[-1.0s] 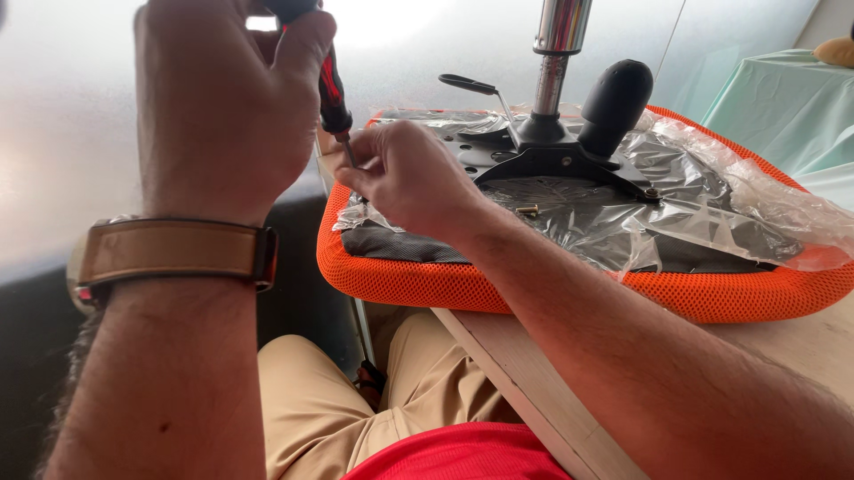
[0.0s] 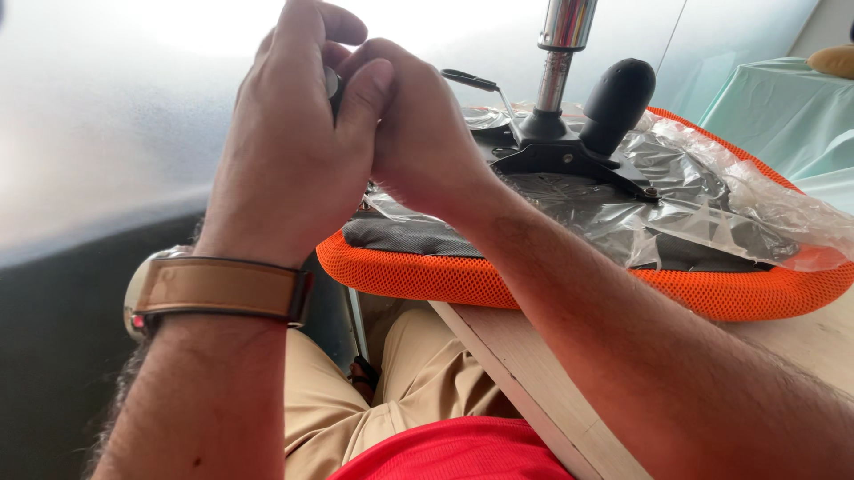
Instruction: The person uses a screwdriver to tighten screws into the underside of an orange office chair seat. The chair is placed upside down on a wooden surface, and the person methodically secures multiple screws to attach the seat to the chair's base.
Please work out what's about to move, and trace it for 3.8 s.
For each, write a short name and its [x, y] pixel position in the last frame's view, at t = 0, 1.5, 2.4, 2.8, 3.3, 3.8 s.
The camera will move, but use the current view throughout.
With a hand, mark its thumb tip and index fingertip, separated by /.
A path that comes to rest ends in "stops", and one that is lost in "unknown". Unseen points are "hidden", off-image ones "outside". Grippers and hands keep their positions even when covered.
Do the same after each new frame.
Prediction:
left hand: [368, 71]/[345, 31] [336, 61]/[318, 27] [332, 45]/outside [334, 38]/outside [323, 44]/outside [332, 22]/outside
right hand: [327, 115]/[343, 89] [343, 137]/[326, 101] [354, 215]/[361, 200] stops

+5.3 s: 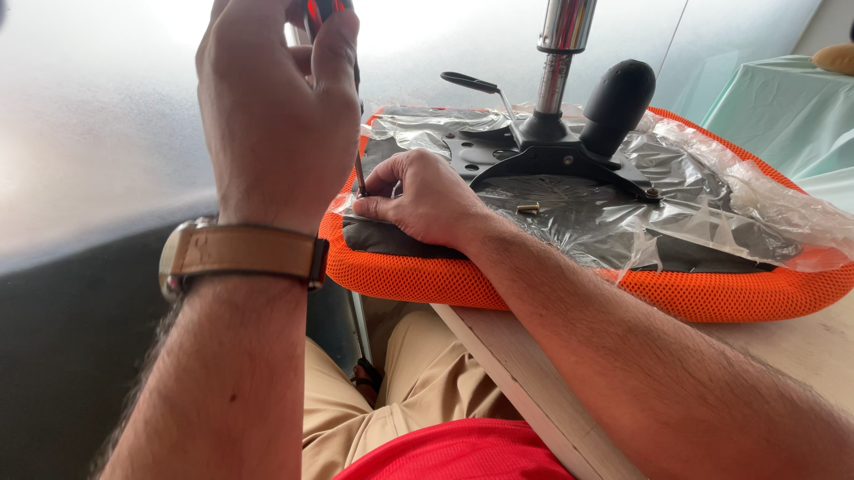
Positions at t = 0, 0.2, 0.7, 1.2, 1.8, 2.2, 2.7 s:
red and black screwdriver: [352, 73] [340, 75] [361, 77] [342, 76] [335, 87] [355, 87] [362, 74]
left hand: [341, 20]/outside outside outside/[346, 17] outside outside outside/[336, 1] outside

